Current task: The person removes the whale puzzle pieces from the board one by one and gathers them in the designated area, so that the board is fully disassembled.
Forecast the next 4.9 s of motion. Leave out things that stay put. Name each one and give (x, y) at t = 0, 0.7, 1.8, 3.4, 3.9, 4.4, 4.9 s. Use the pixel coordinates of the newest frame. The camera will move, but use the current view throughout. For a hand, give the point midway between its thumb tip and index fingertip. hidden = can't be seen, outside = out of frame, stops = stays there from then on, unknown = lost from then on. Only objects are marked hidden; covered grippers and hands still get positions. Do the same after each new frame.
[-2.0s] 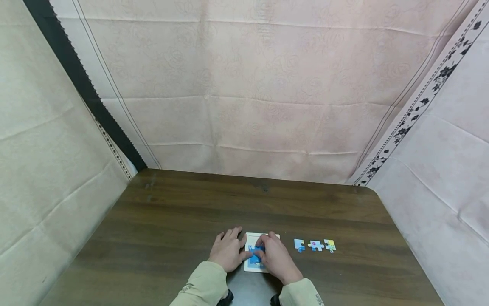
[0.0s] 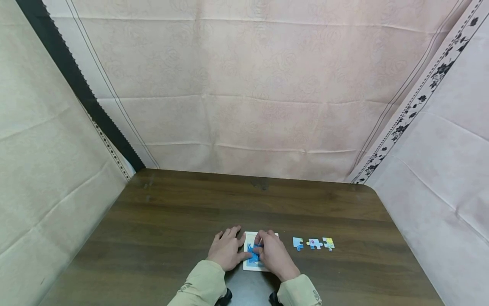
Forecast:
blue puzzle piece with whale tail: (252, 250) (253, 251) (259, 250) (300, 258) stops
right hand: (254, 248) (252, 248) (260, 243) (301, 256) stops

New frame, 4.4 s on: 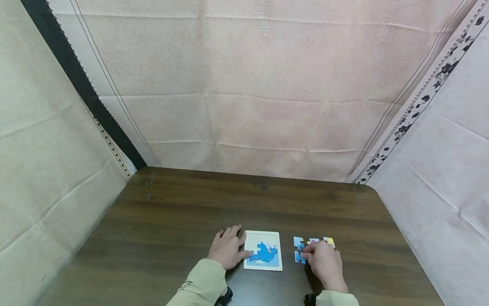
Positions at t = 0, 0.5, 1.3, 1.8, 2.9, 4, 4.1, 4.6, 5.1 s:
right hand: (301, 255) (300, 255) (272, 244) (258, 243) (262, 248) (260, 246) stops

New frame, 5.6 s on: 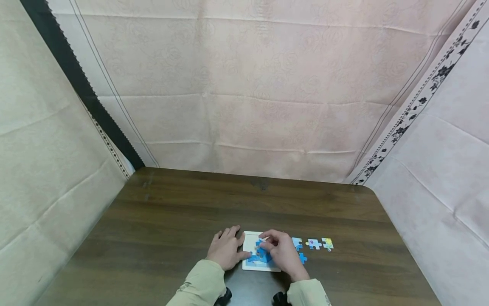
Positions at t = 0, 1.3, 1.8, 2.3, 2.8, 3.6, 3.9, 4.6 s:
blue puzzle piece with whale body: (261, 248) (273, 247) (295, 246) (317, 252) (316, 258) stops
right hand: (259, 240) (273, 242) (296, 242) (319, 248) (317, 254) stops

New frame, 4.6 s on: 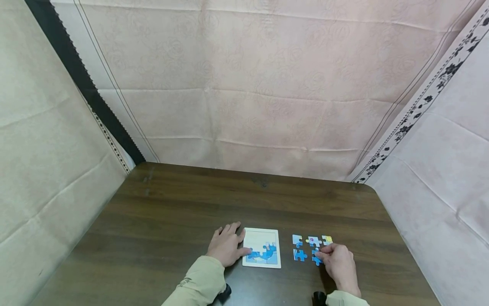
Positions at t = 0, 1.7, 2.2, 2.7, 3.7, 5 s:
right hand: (317, 255) (313, 250) (299, 244) (286, 240) (268, 246) (270, 248)

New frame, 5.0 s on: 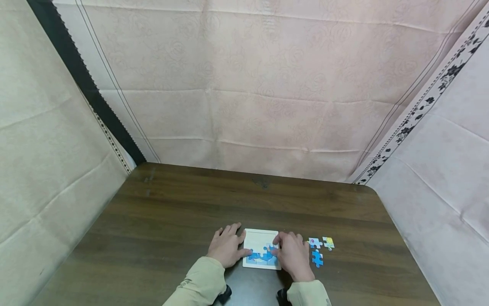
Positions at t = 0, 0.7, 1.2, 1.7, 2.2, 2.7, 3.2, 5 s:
light blue puzzle piece with whale head: (271, 249) (271, 248) (271, 248) (271, 248) (272, 250) (272, 250) (273, 249) (305, 249)
right hand: (270, 249) (271, 248) (272, 248) (272, 250) (272, 253) (273, 253) (273, 252) (304, 245)

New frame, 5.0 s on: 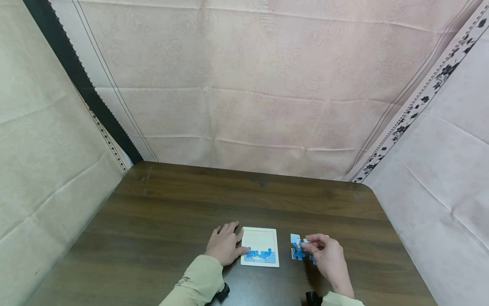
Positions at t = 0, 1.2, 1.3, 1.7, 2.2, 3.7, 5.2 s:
light blue puzzle piece with whale head: (303, 247) (331, 251) (332, 251) (331, 254) (329, 256) stops
right hand: (302, 243) (334, 246) (335, 246) (336, 250) (335, 254) stops

